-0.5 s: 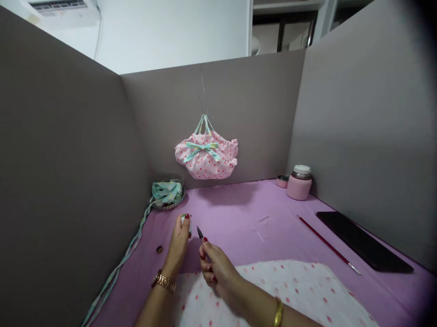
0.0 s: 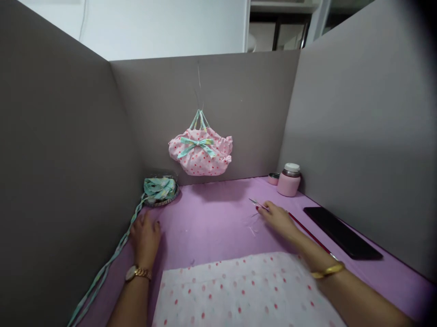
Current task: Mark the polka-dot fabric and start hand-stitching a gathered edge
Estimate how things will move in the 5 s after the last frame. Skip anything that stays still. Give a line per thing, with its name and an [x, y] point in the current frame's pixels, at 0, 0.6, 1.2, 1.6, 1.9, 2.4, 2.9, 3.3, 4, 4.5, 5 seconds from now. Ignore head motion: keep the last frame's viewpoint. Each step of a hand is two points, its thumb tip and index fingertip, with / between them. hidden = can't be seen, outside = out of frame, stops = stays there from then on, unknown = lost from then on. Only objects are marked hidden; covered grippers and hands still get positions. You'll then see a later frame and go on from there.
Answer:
white thread spool: [161, 224] [140, 228] stops
pink thread snips: [259, 205] [288, 222] stops
length of white thread: [253, 228] [253, 226] [253, 223] [254, 220] [253, 221] [255, 221] [256, 223] [253, 222] [253, 222] [255, 219] [256, 219]
left hand: [160, 223]/[155, 213] [216, 233]/[216, 239] [177, 223]/[182, 221] [194, 229]/[198, 231] [176, 223]/[180, 216] [190, 231]/[193, 234] [214, 240]/[216, 245] [202, 236]/[204, 240] [218, 248]/[220, 251] [216, 231]/[216, 234] [219, 229]/[218, 235]
right hand: [257, 207]/[261, 212] [231, 224]/[222, 223] [223, 231]/[223, 237] [223, 230]/[224, 237] [223, 231]/[224, 238] [225, 229]/[224, 236] [221, 230]/[215, 227] [219, 242]/[218, 246] [221, 233]/[222, 236] [221, 232]/[221, 238] [220, 239]/[219, 245]

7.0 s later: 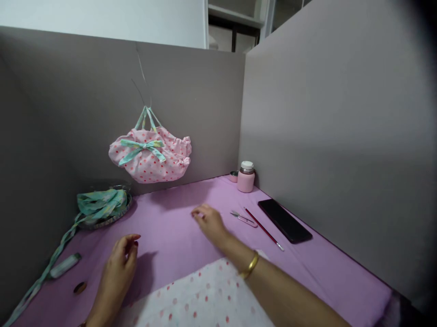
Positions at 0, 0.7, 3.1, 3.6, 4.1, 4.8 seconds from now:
length of white thread: [211, 228] [211, 228] [234, 143] [205, 176] [184, 200] [189, 183]
left hand: [137, 245]/[139, 239] [169, 241]/[173, 234] [126, 231]/[139, 236] [132, 240]/[140, 248] [156, 240]/[163, 246] [107, 242]/[104, 254]
right hand: [196, 218]/[191, 219] [220, 213]/[219, 216] unknown

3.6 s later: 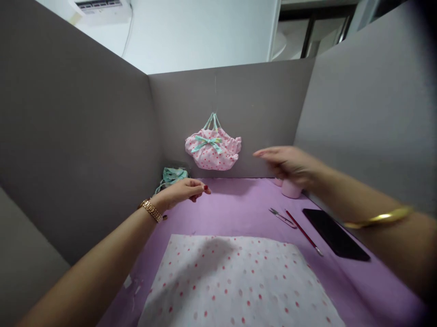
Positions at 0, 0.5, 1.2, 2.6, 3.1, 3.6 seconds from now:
length of white thread: [257, 160] [238, 175] [242, 167] hidden hidden [355, 150]
left hand: [208, 188]/[209, 195] [218, 194]/[219, 201] [190, 190]/[192, 193] [163, 208]/[161, 204] [159, 205]/[158, 206] unknown
right hand: [262, 155]/[260, 156] [256, 156]/[265, 163] [286, 150]/[290, 156] unknown

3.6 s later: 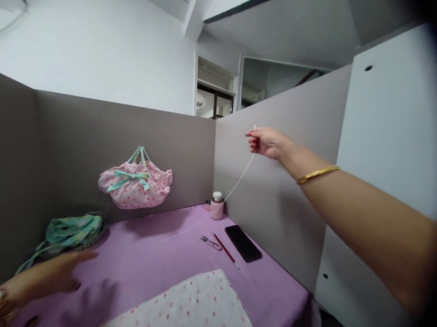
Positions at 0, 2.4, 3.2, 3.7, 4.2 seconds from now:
length of white thread: [236, 185] hidden [241, 220] [300, 213] hidden
right hand: [249, 135]/[248, 137] [225, 172]/[221, 175] [254, 201]/[261, 209] unknown

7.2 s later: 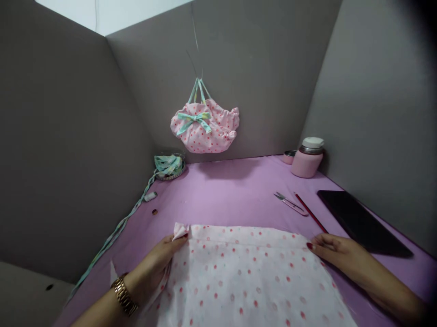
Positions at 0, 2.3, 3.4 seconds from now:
white polka-dot fabric piece: [246, 277] [297, 277] [311, 281]
left hand: [194, 238]/[197, 235] [273, 243]/[274, 243] [298, 238]/[300, 242]

